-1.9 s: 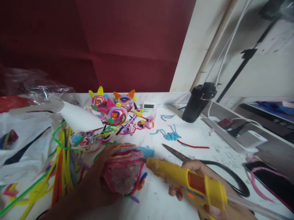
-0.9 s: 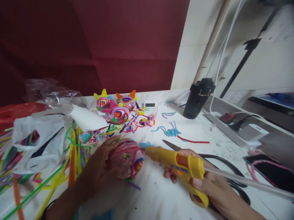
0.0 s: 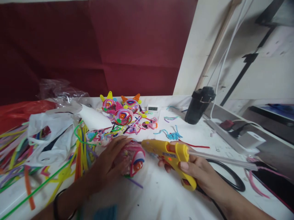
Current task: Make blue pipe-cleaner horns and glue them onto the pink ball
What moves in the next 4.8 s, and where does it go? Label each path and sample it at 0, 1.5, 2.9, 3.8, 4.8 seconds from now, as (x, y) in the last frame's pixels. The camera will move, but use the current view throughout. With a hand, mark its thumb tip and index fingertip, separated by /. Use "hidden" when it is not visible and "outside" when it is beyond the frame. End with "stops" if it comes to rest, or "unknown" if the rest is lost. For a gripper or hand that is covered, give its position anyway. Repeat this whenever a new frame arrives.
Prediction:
yellow hot glue gun: (169, 153) (167, 161) (160, 151) (158, 156) (161, 156)
left hand: (125, 159)/(132, 141) (124, 167)/(128, 155) (126, 161)/(126, 149) (127, 164)/(124, 150) unknown
right hand: (177, 162)/(164, 150) (175, 171)/(165, 157) (167, 158)/(157, 153) (166, 162)/(160, 146) (170, 164)/(167, 145)

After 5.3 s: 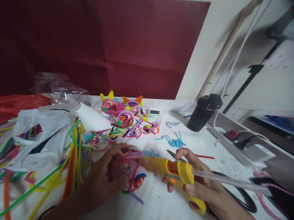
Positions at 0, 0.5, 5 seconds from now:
pink decorated ball: hidden (128, 173) (125, 164)
yellow hot glue gun: (170, 171) (169, 170) (161, 205)
right hand: (183, 185)/(178, 159) (184, 184)/(180, 162) (160, 158)/(155, 155)

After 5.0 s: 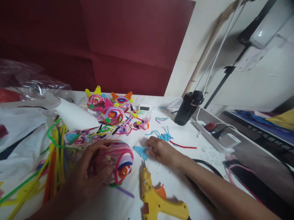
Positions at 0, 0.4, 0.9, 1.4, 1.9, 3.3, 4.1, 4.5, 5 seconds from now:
blue pipe-cleaner horn: (141, 152) (142, 152) (144, 141) (129, 136) (125, 140) (124, 144) stops
left hand: (111, 161)/(108, 151) (110, 163)/(108, 150) (110, 164)/(108, 149) (110, 165)/(108, 151) (111, 166)/(108, 151) (110, 166)/(113, 150) (109, 167)/(114, 154) (111, 168)/(115, 156) (111, 166)/(115, 153)
right hand: (149, 153)/(145, 150) (150, 155)/(146, 153) (147, 145)/(145, 140) (132, 142)/(135, 140) (125, 150)/(131, 146) (129, 150)/(133, 152) (130, 150)/(134, 153) (123, 151)/(138, 152) (121, 152)/(130, 153)

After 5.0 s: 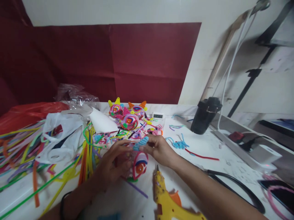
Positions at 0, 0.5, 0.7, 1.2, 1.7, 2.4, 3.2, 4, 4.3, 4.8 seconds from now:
blue pipe-cleaner horn: (141, 144) (142, 142) (143, 141) (144, 139) (142, 139) stops
left hand: (129, 161)/(132, 151) (132, 158)/(134, 148) (134, 156)/(135, 147) (134, 154)/(135, 145) (131, 154)/(133, 146) stops
right hand: (137, 149)/(144, 152) (138, 149)/(150, 149) (139, 148)/(154, 147) (140, 147)/(153, 146) (136, 149)/(154, 146) (137, 147)/(148, 147) (139, 147)/(154, 145) (141, 147)/(155, 146) stops

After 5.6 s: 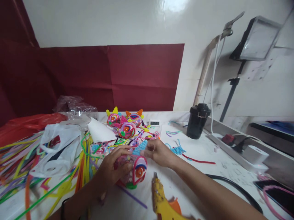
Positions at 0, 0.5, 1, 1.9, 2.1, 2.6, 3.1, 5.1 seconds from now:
pink decorated ball: (131, 169) (132, 168) (132, 168) (132, 168) (132, 167) (132, 168) (132, 169) (146, 157)
blue pipe-cleaner horn: (140, 147) (140, 147) (140, 147) (140, 147) (140, 147) (140, 148) (141, 148) (156, 138)
left hand: (131, 163)/(132, 155) (131, 163)/(132, 155) (131, 164)/(132, 154) (132, 163)/(132, 149) (132, 163)/(132, 148) (131, 164)/(131, 148) (132, 165)/(130, 148) (148, 152)/(141, 133)
right hand: (137, 154)/(151, 155) (139, 155)/(152, 154) (139, 155)/(150, 153) (140, 156)/(150, 153) (140, 156)/(150, 153) (148, 152)/(149, 148) (156, 156)/(154, 149) (156, 170)/(153, 151)

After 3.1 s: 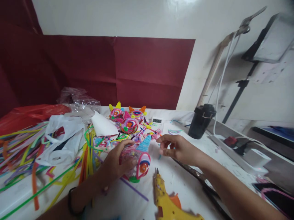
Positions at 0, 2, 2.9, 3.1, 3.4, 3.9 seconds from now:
pink decorated ball: (135, 163) (149, 153) (155, 151) stops
blue pipe-cleaner horn: (144, 144) (160, 135) (164, 136) stops
left hand: (135, 159)/(134, 143) (151, 148)/(145, 129) (156, 147)/(149, 130) (156, 147)/(149, 130) (154, 148)/(148, 131) (163, 204)/(161, 183)
right hand: (160, 152)/(157, 146) (158, 166)/(156, 147) (163, 164)/(160, 149) (163, 161)/(160, 149) stops

